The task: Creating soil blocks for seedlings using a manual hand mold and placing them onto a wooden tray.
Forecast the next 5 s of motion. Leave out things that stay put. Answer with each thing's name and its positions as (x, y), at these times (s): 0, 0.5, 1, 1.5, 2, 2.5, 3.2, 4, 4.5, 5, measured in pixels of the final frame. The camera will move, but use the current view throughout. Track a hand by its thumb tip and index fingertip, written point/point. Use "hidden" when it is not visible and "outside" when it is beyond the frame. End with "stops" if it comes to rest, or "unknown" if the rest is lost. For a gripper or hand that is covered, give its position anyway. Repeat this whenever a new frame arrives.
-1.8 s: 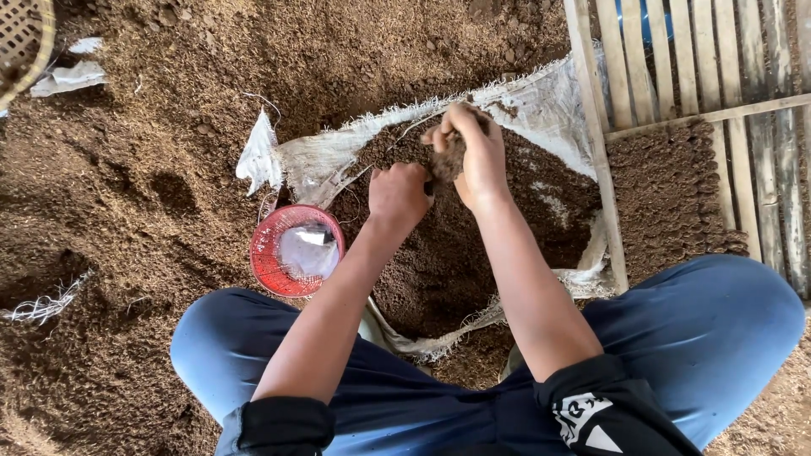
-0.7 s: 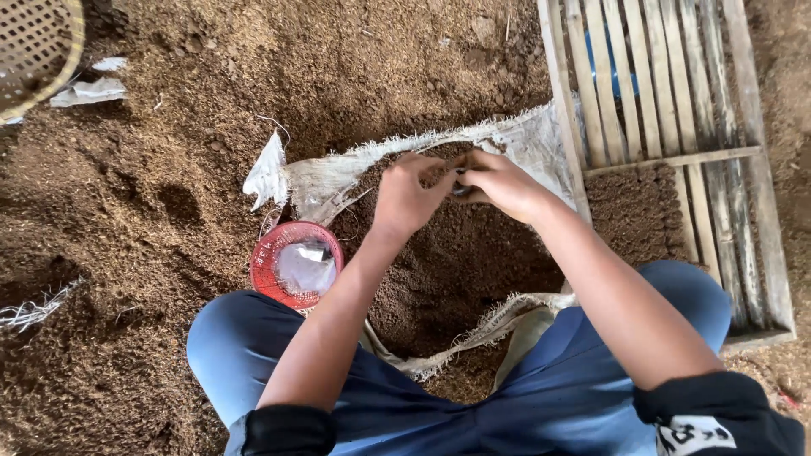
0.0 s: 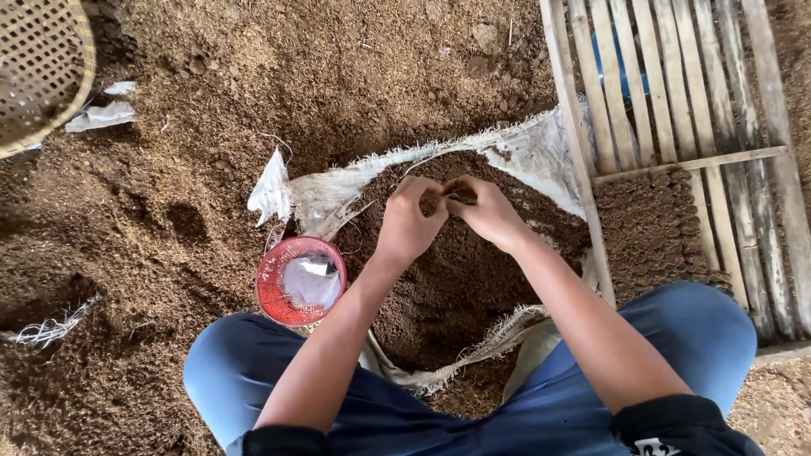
left hand: (438, 201)/(438, 193) (436, 198)/(437, 197) (434, 198)/(434, 199) (437, 200)/(436, 204) (437, 199)/(436, 202) (436, 198)/(436, 201) (452, 217)/(437, 183) (448, 215)/(439, 188) (449, 209)/(443, 188) (456, 215)/(442, 187)
right hand: (441, 202)/(445, 196) (441, 200)/(440, 196) (438, 203)/(442, 198) (440, 205)/(439, 194) (442, 201)/(434, 198) (445, 198)/(431, 200) (449, 185)/(453, 186) (448, 192)/(452, 183) (449, 190)/(452, 180) (441, 238)/(438, 222)

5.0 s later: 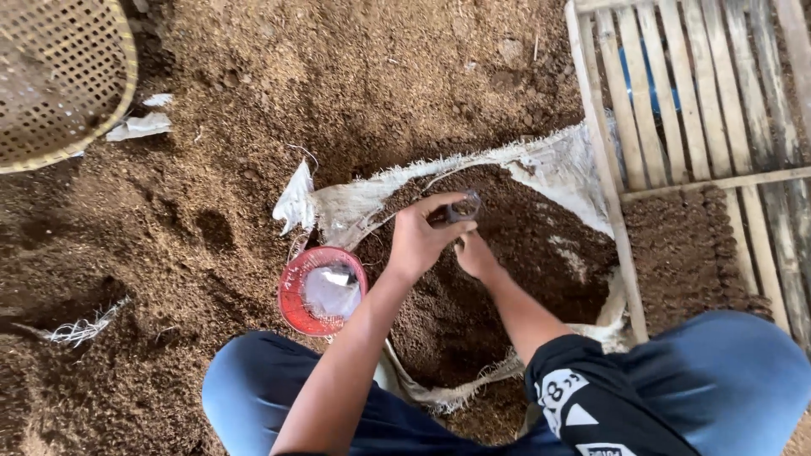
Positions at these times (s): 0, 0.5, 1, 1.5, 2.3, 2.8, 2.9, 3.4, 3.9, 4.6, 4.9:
small clear plastic soil sleeve (mold): (460, 209) (450, 211) (459, 212) (469, 219) (470, 219) (473, 220) (472, 219) (470, 219) (472, 219) (463, 211) (460, 213)
left hand: (476, 225)/(463, 196) (465, 225)/(457, 197) (471, 228)/(465, 200) (484, 237)/(479, 208) (480, 234)/(478, 205) (481, 235)/(480, 204) (481, 235)/(479, 206) (485, 236)/(484, 205) (480, 235)/(474, 204) (474, 224)/(465, 193) (475, 227)/(469, 197)
right hand: (459, 246)/(457, 231) (441, 309)/(435, 289) (504, 157)/(498, 172) (531, 120)/(517, 147) (523, 119)/(505, 154) (528, 116)/(506, 156) (528, 117)/(507, 157) (528, 119)/(506, 154) (533, 121)/(517, 163) (471, 194)/(494, 208) (464, 206)/(487, 213)

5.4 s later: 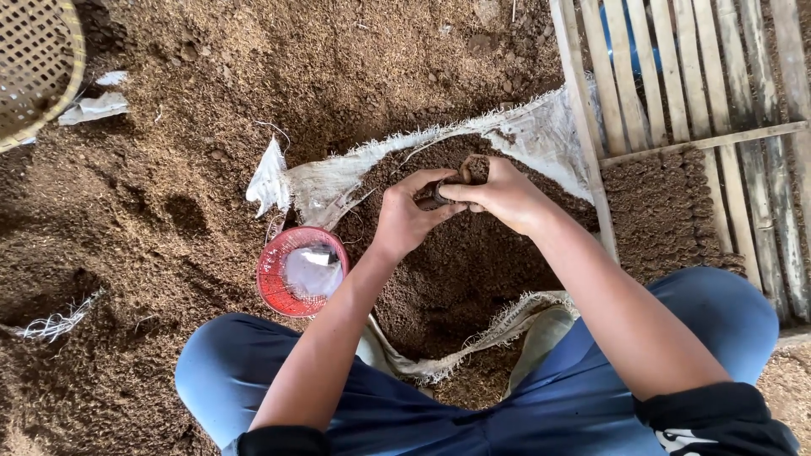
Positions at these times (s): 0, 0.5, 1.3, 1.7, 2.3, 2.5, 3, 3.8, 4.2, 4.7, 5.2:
small clear plastic soil sleeve (mold): (444, 193) (442, 190) (454, 201) (459, 203) (458, 201) (447, 193) (447, 187) stops
left hand: (460, 206)/(450, 173) (458, 203)/(448, 172) (467, 214)/(460, 184) (470, 220)/(464, 187) (466, 217)/(459, 186) (456, 208)/(452, 178) (454, 201)/(445, 173) (453, 198)/(444, 170) (452, 199)/(441, 170) (452, 194)/(443, 168) (446, 193)/(434, 163)
right hand: (441, 189)/(469, 190) (443, 180)/(466, 185) (509, 102)/(493, 141) (513, 97)/(504, 150) (505, 105)/(490, 148) (450, 160)/(455, 163) (457, 148)/(455, 163) (436, 188)/(449, 173) (446, 175)/(451, 174) (442, 178)/(451, 173) (450, 167)/(451, 173)

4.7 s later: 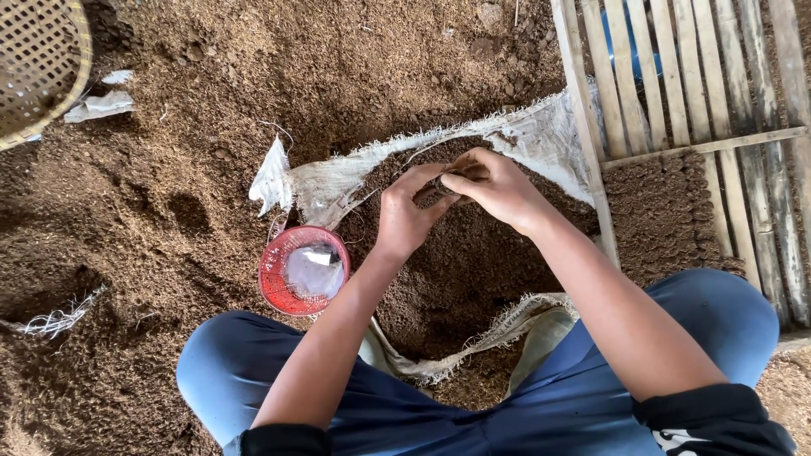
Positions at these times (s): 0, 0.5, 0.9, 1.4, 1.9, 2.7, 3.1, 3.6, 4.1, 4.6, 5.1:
small clear plastic soil sleeve (mold): (445, 185) (444, 185) (435, 185) (436, 187) (436, 190) (441, 193) (431, 184) (418, 198) (420, 200) (455, 207) (456, 198)
left hand: (454, 194)/(446, 168) (448, 192)/(437, 164) (446, 198)/(432, 170) (454, 203)/(438, 170) (452, 204)/(440, 173) (460, 204)/(451, 175) (444, 195)/(432, 168) (432, 209)/(419, 181) (437, 209)/(421, 181) (474, 219)/(464, 187) (472, 213)/(460, 181)
right hand: (445, 177)/(453, 173) (453, 167)/(453, 173) (447, 193)/(449, 184) (450, 192)/(451, 187) (450, 196)/(452, 193) (440, 180)/(445, 169) (448, 177)/(450, 172) (415, 234)/(416, 223) (439, 196)/(435, 202) (512, 109)/(503, 161) (476, 145)/(476, 174)

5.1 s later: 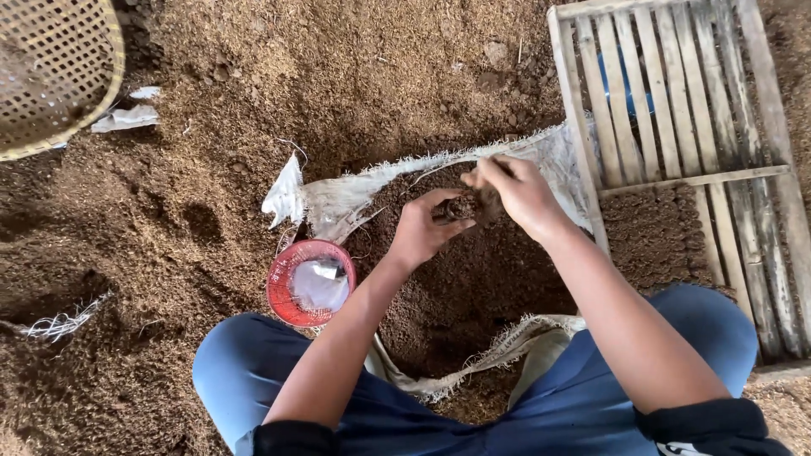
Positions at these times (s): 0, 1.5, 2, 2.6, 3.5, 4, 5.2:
small clear plastic soil sleeve (mold): (457, 208) (451, 206) (451, 203) (448, 202) (496, 171) (745, 228) (701, 263)
left hand: (472, 221)/(461, 193) (465, 215)/(459, 188) (465, 213)/(459, 187) (462, 210)/(457, 183) (443, 196)/(429, 180) (416, 265)/(421, 240) (394, 285)/(390, 255)
right hand: (477, 158)/(477, 185) (449, 199)/(458, 193) (449, 194)/(460, 192) (449, 196)/(455, 187) (490, 185)/(490, 159) (735, 244)/(739, 219) (708, 272)/(695, 256)

